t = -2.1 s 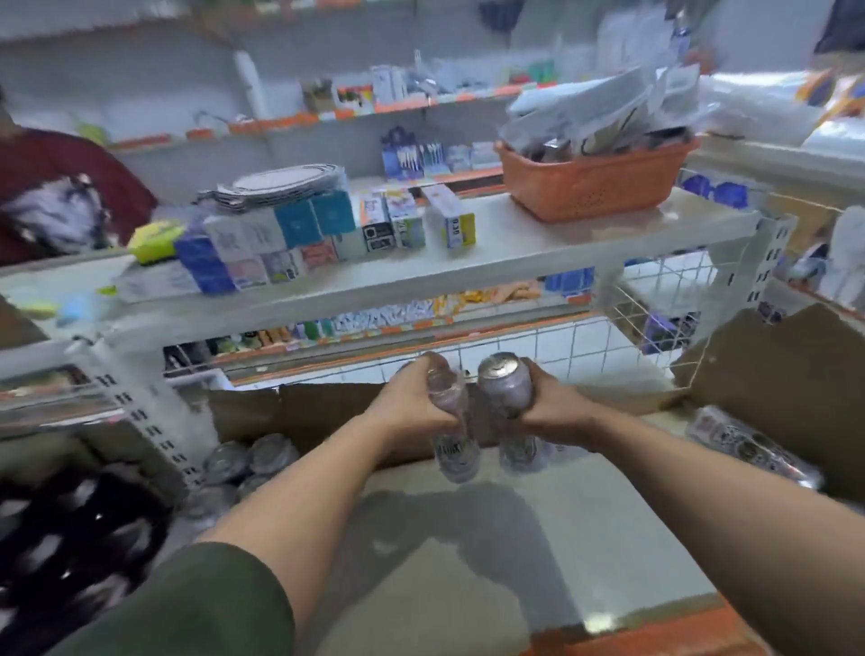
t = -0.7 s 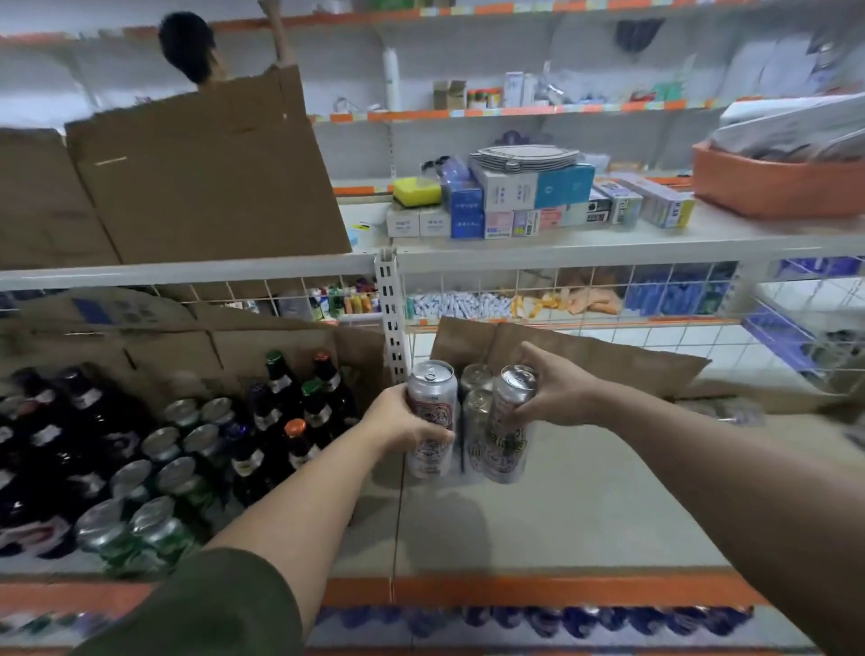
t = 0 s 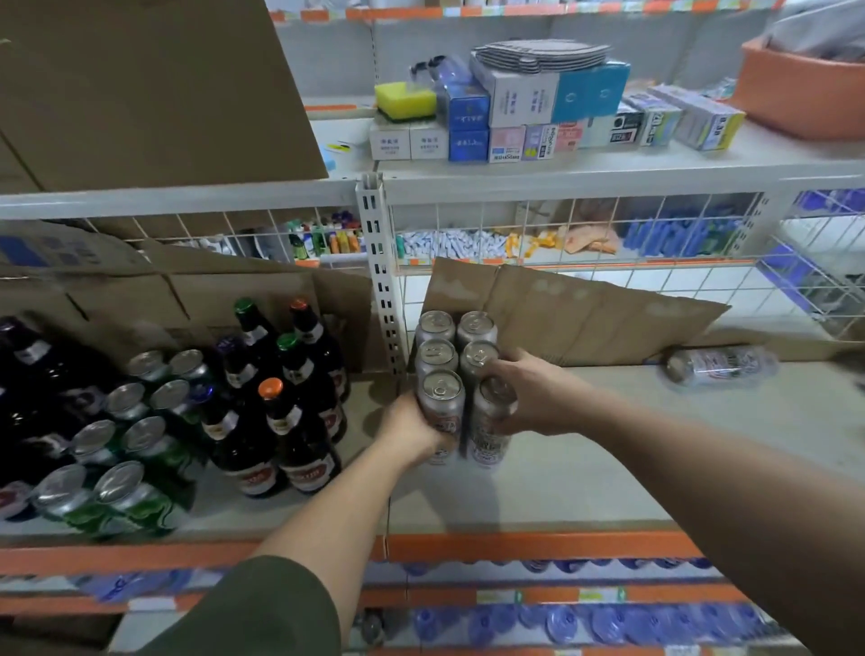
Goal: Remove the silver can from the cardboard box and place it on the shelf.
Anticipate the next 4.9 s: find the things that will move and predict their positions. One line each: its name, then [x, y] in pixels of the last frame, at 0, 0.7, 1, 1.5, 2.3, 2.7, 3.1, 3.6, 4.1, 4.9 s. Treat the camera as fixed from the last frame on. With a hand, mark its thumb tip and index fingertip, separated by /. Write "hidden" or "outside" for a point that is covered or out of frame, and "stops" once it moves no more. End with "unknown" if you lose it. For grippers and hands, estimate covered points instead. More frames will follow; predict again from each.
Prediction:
silver beer can: [441, 417] [434, 423] [434, 422] [433, 423] [433, 424] [439, 442] stops
left hand: [460, 445]/[446, 416] [463, 456]/[438, 413] [457, 456]/[438, 412] [460, 458]/[435, 412] [456, 452]/[431, 411] [412, 352]/[396, 320] [639, 327]/[614, 292] outside outside outside
right hand: [493, 426]/[476, 373] [494, 430]/[465, 377] [487, 436]/[467, 377] [488, 437]/[471, 380] [489, 435]/[469, 378] [521, 405]/[509, 318] [760, 406]/[775, 344] outside outside outside

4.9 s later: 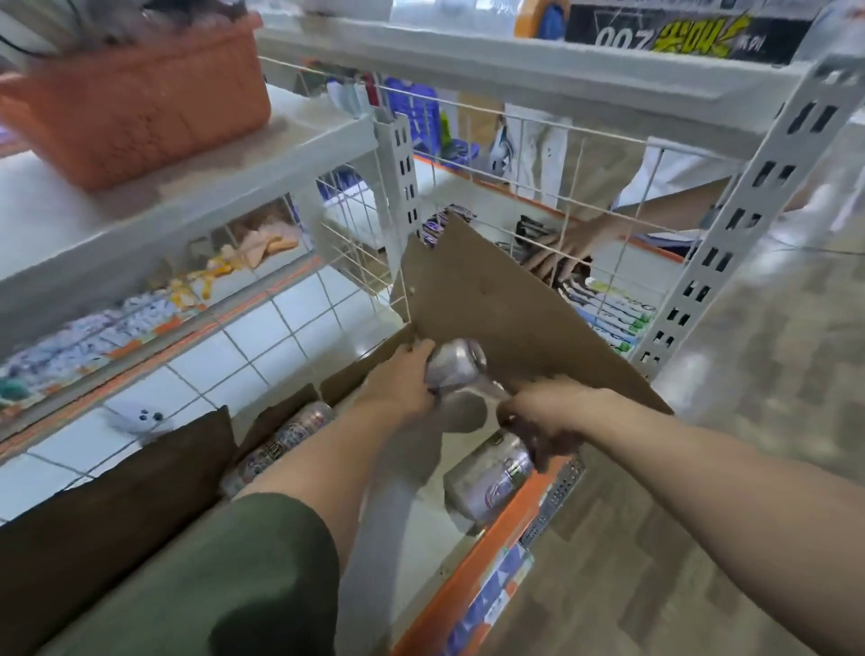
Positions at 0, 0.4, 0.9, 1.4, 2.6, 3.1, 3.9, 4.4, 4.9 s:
silver beer can: [453, 367] [230, 336] outside hidden outside outside outside stops
silver beer can: [492, 473] [383, 427] outside hidden outside outside outside stops
left hand: [445, 399]/[440, 356] [253, 348]/[204, 315] outside unknown
right hand: [542, 466]/[502, 419] [369, 427]/[360, 376] outside unknown

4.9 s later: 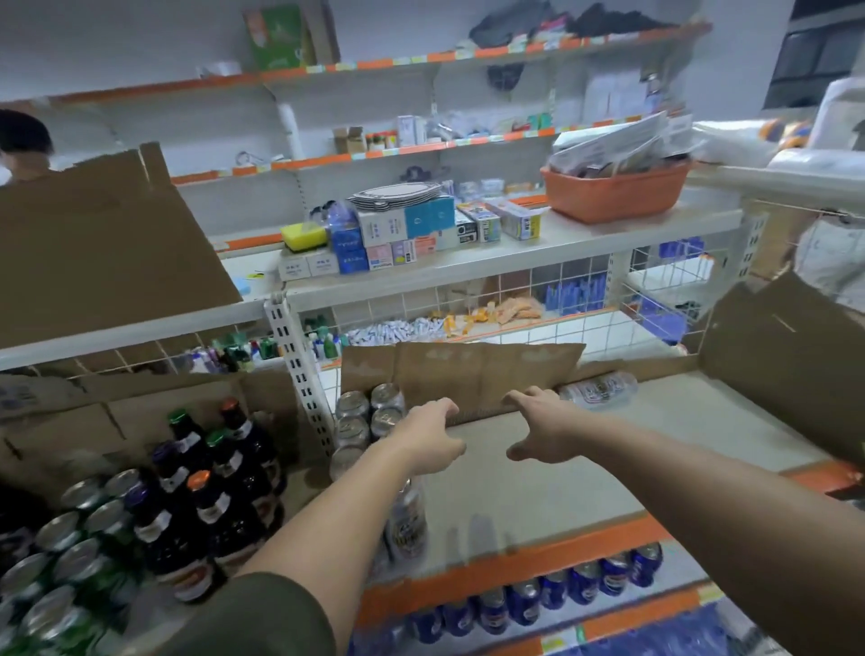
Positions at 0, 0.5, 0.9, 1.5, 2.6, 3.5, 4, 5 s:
silver beer can: [599, 392] [599, 392] [590, 391] [593, 408] stops
left hand: [465, 444]/[456, 410] [545, 407]/[530, 379] [535, 446]/[522, 425] [542, 442]/[525, 431] [545, 438]/[529, 434] [551, 433]/[530, 428] stops
right hand: [506, 451]/[505, 396] [608, 410]/[600, 381] [610, 412]/[588, 383] [608, 420]/[598, 400] stops

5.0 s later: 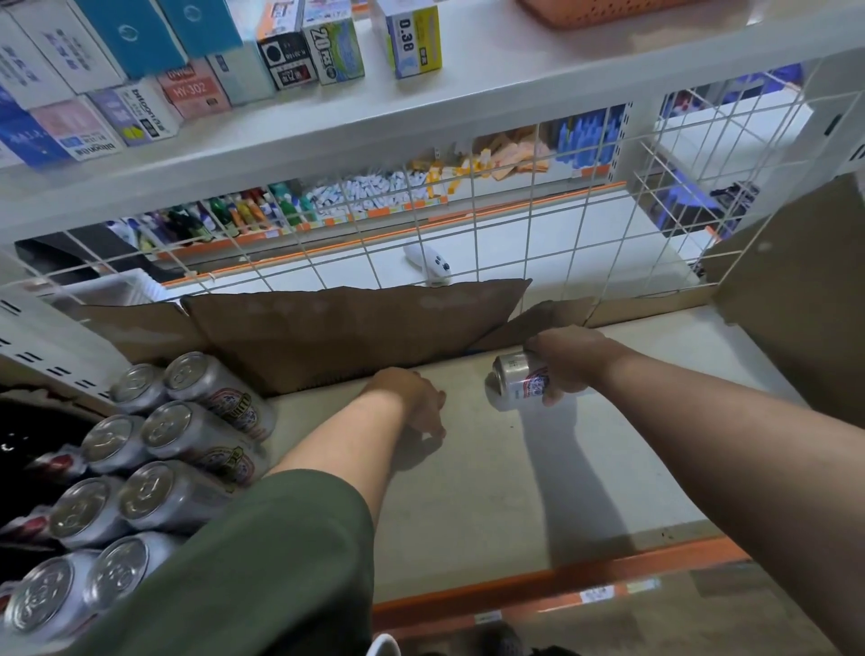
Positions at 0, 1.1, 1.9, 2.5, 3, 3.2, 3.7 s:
silver beer can: [527, 376] [457, 364] [233, 359] [293, 375] [303, 383] stops
left hand: [446, 426]/[437, 390] [424, 404]/[434, 364] [257, 417]/[277, 331] [203, 391]/[206, 359] [206, 396]/[207, 340] [207, 393]/[210, 341] [205, 402]/[202, 346]
right hand: [543, 401]/[532, 363] [493, 413]/[474, 360] [222, 344]/[228, 294] [293, 367]/[283, 337] [297, 370]/[294, 339] [298, 374]/[291, 339] [299, 379]/[284, 316]

